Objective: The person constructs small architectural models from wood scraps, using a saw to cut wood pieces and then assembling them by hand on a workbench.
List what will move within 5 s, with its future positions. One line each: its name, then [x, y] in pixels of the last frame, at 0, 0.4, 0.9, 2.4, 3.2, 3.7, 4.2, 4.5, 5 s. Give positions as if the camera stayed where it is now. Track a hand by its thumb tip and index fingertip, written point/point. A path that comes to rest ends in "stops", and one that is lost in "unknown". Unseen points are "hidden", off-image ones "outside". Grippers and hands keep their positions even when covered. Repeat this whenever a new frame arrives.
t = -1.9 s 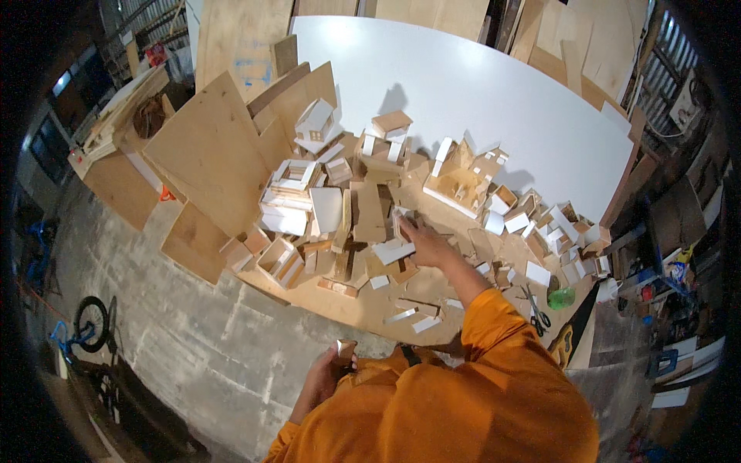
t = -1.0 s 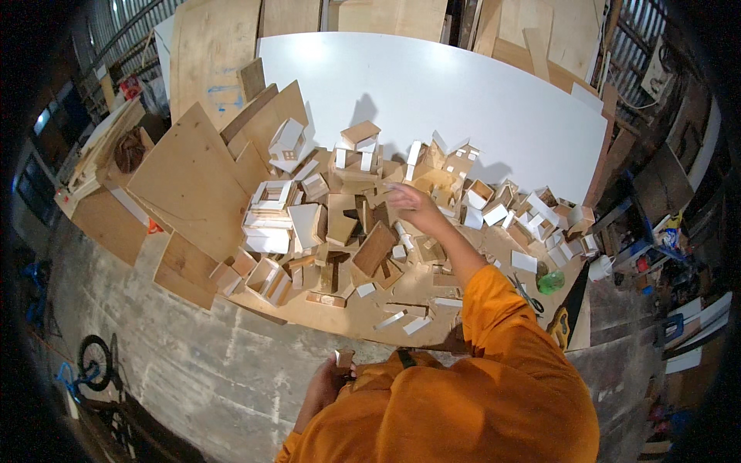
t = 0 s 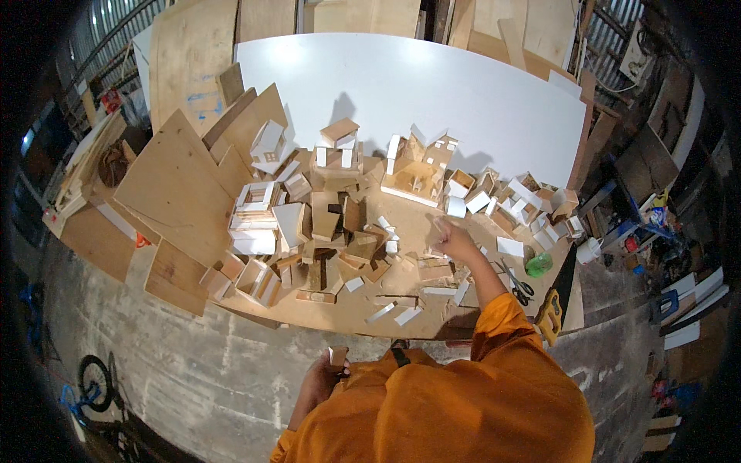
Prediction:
small wooden block with white edge: [337, 355] [345, 358] [339, 366] [337, 358] [348, 359] [346, 365] [355, 369] [362, 370] [401, 352]
left hand: [324, 351]/[343, 353] [331, 351]/[351, 354] [325, 358]/[348, 359] [325, 350]/[347, 352] [338, 351]/[358, 354] [333, 357]/[355, 360] [344, 361]/[363, 365] [352, 361]/[370, 365] [391, 346]/[409, 347]
right hand: [433, 245]/[434, 217] [425, 253]/[426, 226] [422, 280]/[426, 241] [416, 283]/[433, 252] [502, 276]/[514, 263] [450, 290]/[464, 261] [480, 292]/[495, 267] [523, 299]/[538, 275] [488, 297]/[495, 268]

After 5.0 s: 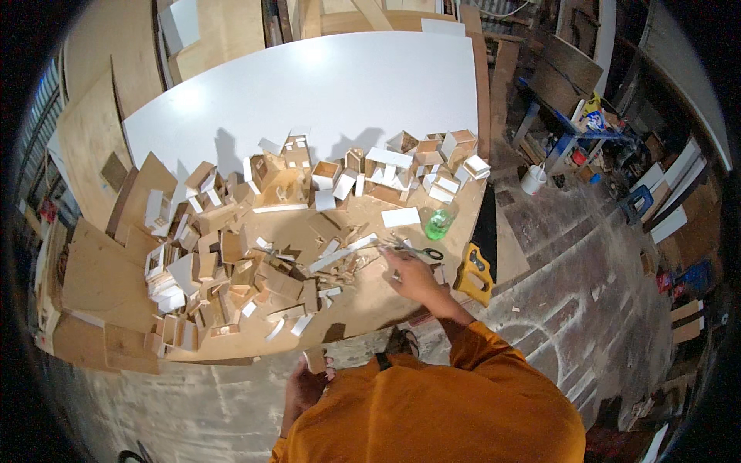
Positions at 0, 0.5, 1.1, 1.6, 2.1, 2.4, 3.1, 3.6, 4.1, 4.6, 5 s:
small wooden block with white edge: [314, 360] [362, 333] [362, 320] [320, 333] [307, 337] [304, 339] [293, 347] [292, 348] [303, 343] [309, 331] [314, 314]
narrow wooden strip: [285, 314] [285, 314] [285, 314] [285, 314] [285, 314] [285, 314] [285, 314] [286, 300] [297, 315] [316, 308] [328, 310]
left hand: [301, 358]/[322, 353] [350, 331]/[368, 328] [352, 318]/[366, 317] [306, 329]/[326, 326] [293, 336]/[315, 331] [290, 339]/[309, 330] [283, 349]/[296, 337] [278, 349]/[295, 335] [297, 343]/[298, 333] [322, 339]/[303, 322] [325, 322]/[306, 306]
right hand: [392, 278]/[386, 246] [401, 252]/[392, 227] [389, 267]/[379, 252] [368, 281]/[350, 257] [356, 268]/[338, 253] [330, 295]/[310, 271] [304, 315]/[278, 295] [304, 299]/[289, 277] [321, 311]/[302, 288] [341, 304]/[322, 286] [347, 303]/[326, 286]

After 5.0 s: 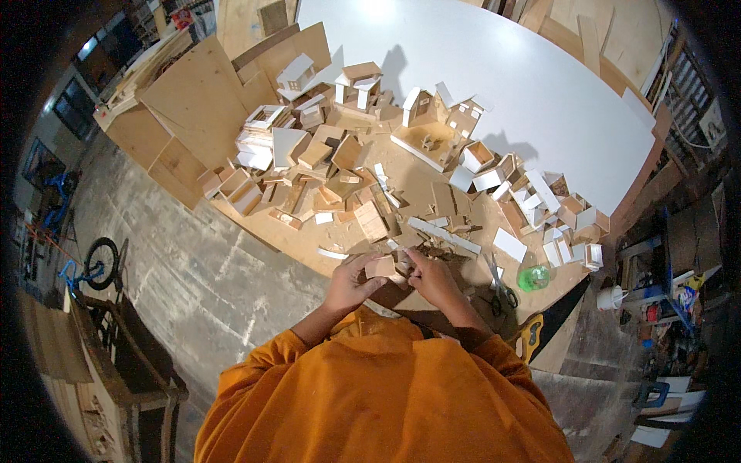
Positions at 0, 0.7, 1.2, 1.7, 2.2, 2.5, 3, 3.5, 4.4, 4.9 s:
small wooden block with white edge: [380, 267] [384, 266] [381, 263] [405, 271] [412, 283] [420, 294] [429, 308] [401, 310] [346, 282] [330, 275]
left hand: [383, 282]/[378, 255] [389, 279]/[384, 255] [384, 275]/[380, 252] [403, 279]/[396, 236] [407, 295]/[411, 281] [418, 301]/[421, 297] [429, 305]/[425, 313] [396, 303]/[402, 305] [336, 276]/[344, 283] [321, 269]/[329, 280]
right hand: [412, 279]/[407, 251] [415, 276]/[417, 250] [427, 271]/[433, 249] [415, 281]/[436, 245] [423, 297]/[439, 261] [430, 304]/[446, 272] [437, 313]/[451, 279] [410, 314]/[418, 281] [365, 261]/[366, 244] [320, 184]/[311, 148]

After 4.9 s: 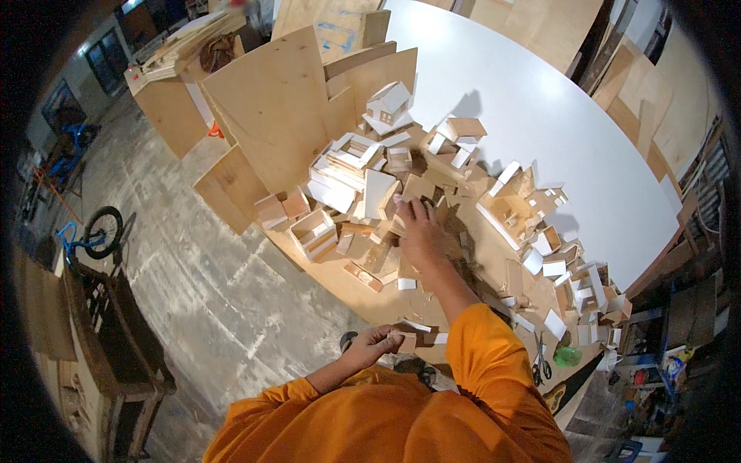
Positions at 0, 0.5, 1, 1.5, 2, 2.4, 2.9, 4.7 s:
small wooden block with white edge: [404, 341] [381, 331] [382, 333] [383, 332] [410, 340] [447, 348] [505, 369] [479, 351]
curved white model piece: [531, 260] [531, 260] [531, 260] [531, 260] [531, 260] [531, 260] [531, 260] [516, 335]
rectangular plywood board: [417, 190] [437, 198] [421, 198] [414, 204] [430, 206] stops
left hand: [397, 335]/[400, 344] [374, 323]/[377, 336] [374, 324]/[379, 332] [377, 322]/[383, 328] [409, 327]/[411, 336] [445, 341]/[448, 343] [504, 368]/[500, 369] [478, 352]/[480, 342]
right hand: [402, 240]/[402, 201] [445, 228]/[463, 194] [419, 237]/[438, 195] [409, 237]/[424, 199] [417, 261]/[437, 226] [470, 323]/[483, 302] [531, 358]/[534, 346] [525, 339]/[531, 311]

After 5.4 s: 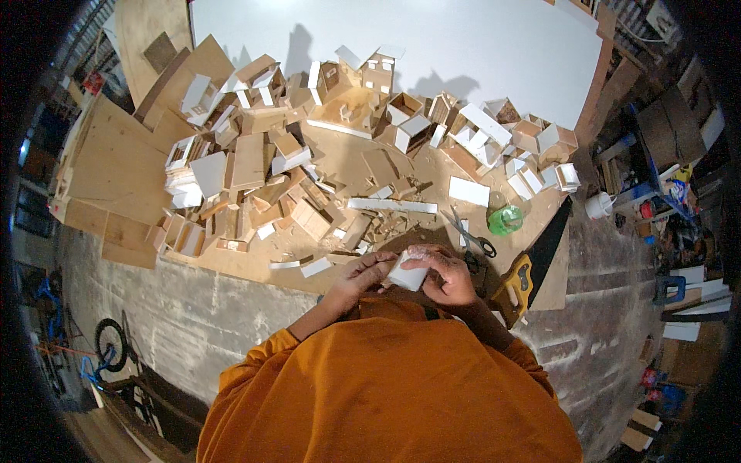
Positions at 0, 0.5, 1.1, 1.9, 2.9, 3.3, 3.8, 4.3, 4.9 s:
small wooden block with white edge: [386, 275] hidden hidden hidden [386, 270] [387, 285] [369, 281] [352, 282] [348, 293]
curved white model piece: [408, 271] [399, 282] [400, 256] [407, 256] [407, 263] [420, 255] [447, 215] [443, 191] [444, 196]
left hand: [389, 273]/[394, 258] [386, 279]/[390, 263] [378, 268]/[387, 262] [393, 258]/[398, 272] [386, 268]/[394, 271] [389, 285]/[400, 272] [369, 292]/[376, 268] [354, 298]/[353, 272] [350, 300]/[347, 282]
right hand: [429, 275]/[411, 260] [386, 302]/[389, 249] [399, 267]/[409, 230] [410, 258]/[409, 247] [400, 278]/[404, 242] [415, 267]/[421, 232] [444, 225]/[456, 188] [436, 201]/[450, 169] [377, 262]/[364, 230]

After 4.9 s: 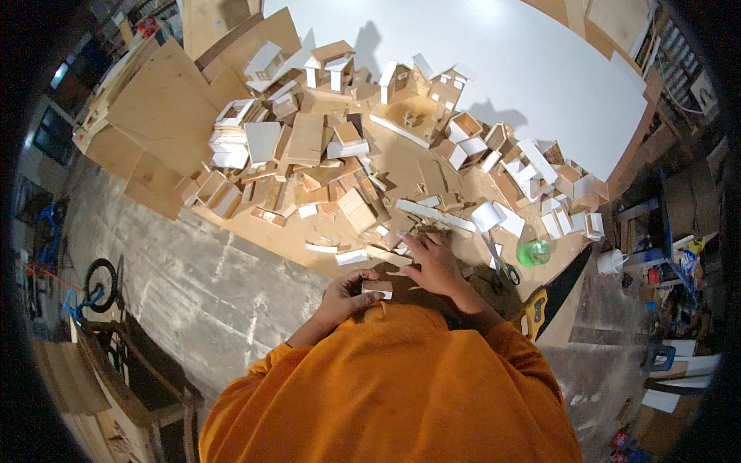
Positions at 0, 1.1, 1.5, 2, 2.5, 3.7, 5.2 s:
left hand: [378, 296]/[378, 279] [323, 251]/[317, 232] [290, 184]/[269, 163] [283, 173]/[276, 157] [288, 170]/[281, 156] [281, 179]/[277, 164] [293, 189]/[276, 175]
right hand: [409, 266]/[405, 232] [390, 244]/[394, 209] [394, 244]/[398, 213] [400, 245]/[406, 216] stops

